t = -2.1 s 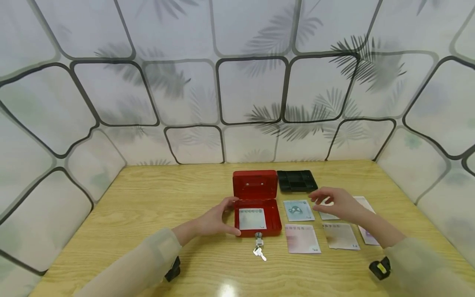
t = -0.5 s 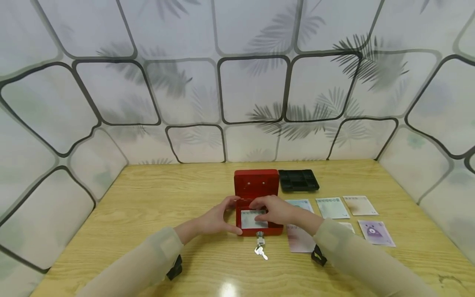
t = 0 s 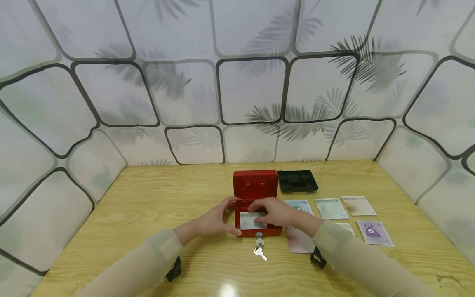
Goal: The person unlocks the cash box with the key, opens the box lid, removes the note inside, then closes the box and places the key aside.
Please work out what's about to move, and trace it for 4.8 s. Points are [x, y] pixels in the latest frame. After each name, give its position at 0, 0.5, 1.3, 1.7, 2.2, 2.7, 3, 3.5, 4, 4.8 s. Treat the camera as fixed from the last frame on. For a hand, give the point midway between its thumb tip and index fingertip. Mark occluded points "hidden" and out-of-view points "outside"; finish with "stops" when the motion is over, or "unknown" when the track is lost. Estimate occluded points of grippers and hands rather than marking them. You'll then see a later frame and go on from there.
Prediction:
pale green banknote: [253, 220] [254, 219] [264, 207] [295, 205] [358, 210] [396, 214] [404, 217] [402, 222] stops
right hand: [251, 217] [250, 213] [259, 197] [290, 192] [351, 196] [386, 199] [392, 203] [391, 211] [391, 212] [344, 190]

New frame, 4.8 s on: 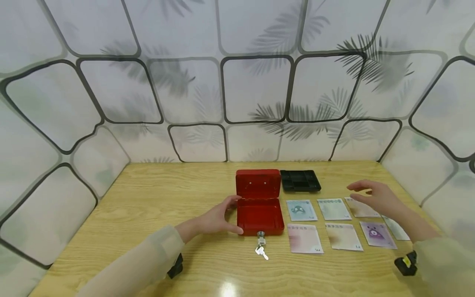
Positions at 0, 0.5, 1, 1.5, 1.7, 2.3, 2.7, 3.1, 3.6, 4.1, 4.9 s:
black plastic coin tray: [301, 181] [301, 181] [298, 181] [297, 181] [298, 181] [299, 180] [304, 178] [312, 189] [294, 204] [269, 210] [258, 214]
right hand: [348, 191] [311, 181] [296, 179] [295, 182] [295, 182] [297, 181] [303, 180] [311, 191] [293, 208] [268, 213] [255, 216]

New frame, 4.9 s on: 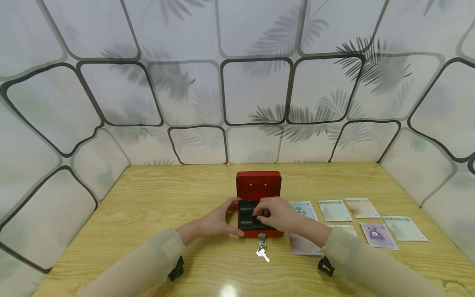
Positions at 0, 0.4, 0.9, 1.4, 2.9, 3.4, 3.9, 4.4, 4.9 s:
red metal cash box: [260, 205] [260, 205] [260, 205] [260, 205] [260, 206] [260, 207] [261, 212] [261, 215] [261, 217]
left hand: [244, 215] [243, 214] [243, 214] [244, 215] [240, 176] [240, 179] [240, 193] [241, 210] [242, 226]
right hand: [255, 218] [255, 219] [255, 219] [255, 219] [278, 173] [278, 176] [278, 191] [279, 210] [279, 226]

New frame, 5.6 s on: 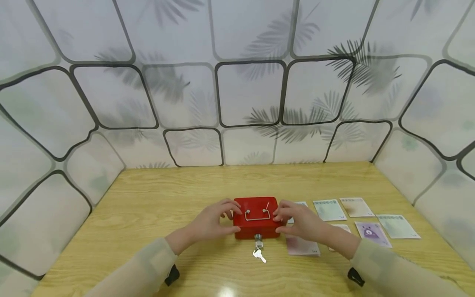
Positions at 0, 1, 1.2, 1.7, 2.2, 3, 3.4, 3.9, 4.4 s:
left hand: [241, 222] [246, 209] stops
right hand: [275, 228] [274, 227] [274, 225] [265, 242] [258, 248] [256, 248] stops

